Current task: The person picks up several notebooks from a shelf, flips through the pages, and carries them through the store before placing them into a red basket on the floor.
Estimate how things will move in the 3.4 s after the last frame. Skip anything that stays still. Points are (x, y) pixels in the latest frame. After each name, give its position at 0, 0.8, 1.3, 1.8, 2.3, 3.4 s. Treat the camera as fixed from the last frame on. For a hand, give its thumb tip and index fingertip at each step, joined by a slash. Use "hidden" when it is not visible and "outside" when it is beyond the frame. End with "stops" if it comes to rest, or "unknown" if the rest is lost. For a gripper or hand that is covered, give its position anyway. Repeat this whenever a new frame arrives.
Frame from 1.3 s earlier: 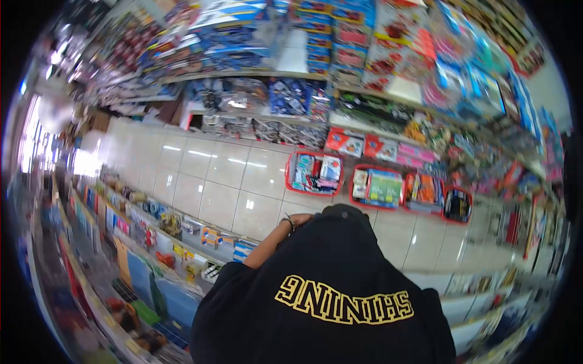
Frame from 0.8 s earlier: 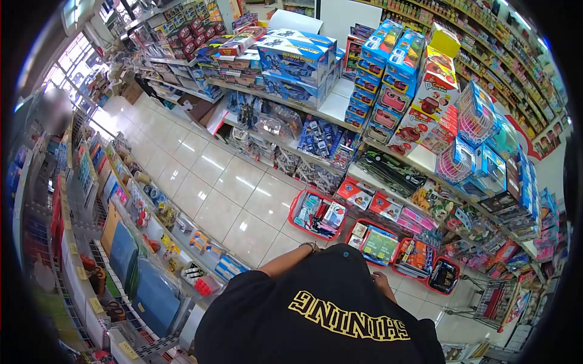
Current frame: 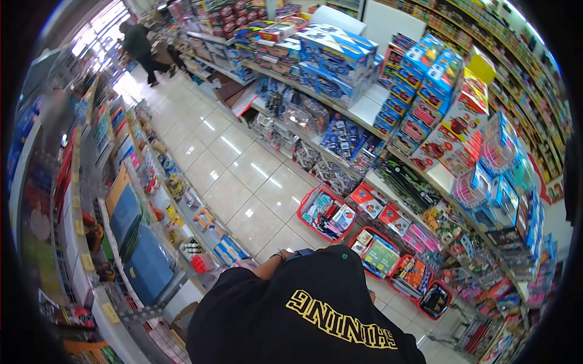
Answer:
left hand: (294, 253)/(289, 256) (291, 276)/(292, 270) (294, 286)/(297, 287) (292, 291)/(289, 287) (277, 279)/(276, 275) (314, 246)/(319, 256)
right hand: (358, 291)/(360, 294) (378, 271)/(379, 269) (378, 277)/(378, 275) (381, 279)/(380, 276) (358, 259)/(353, 255) (344, 251)/(342, 248)

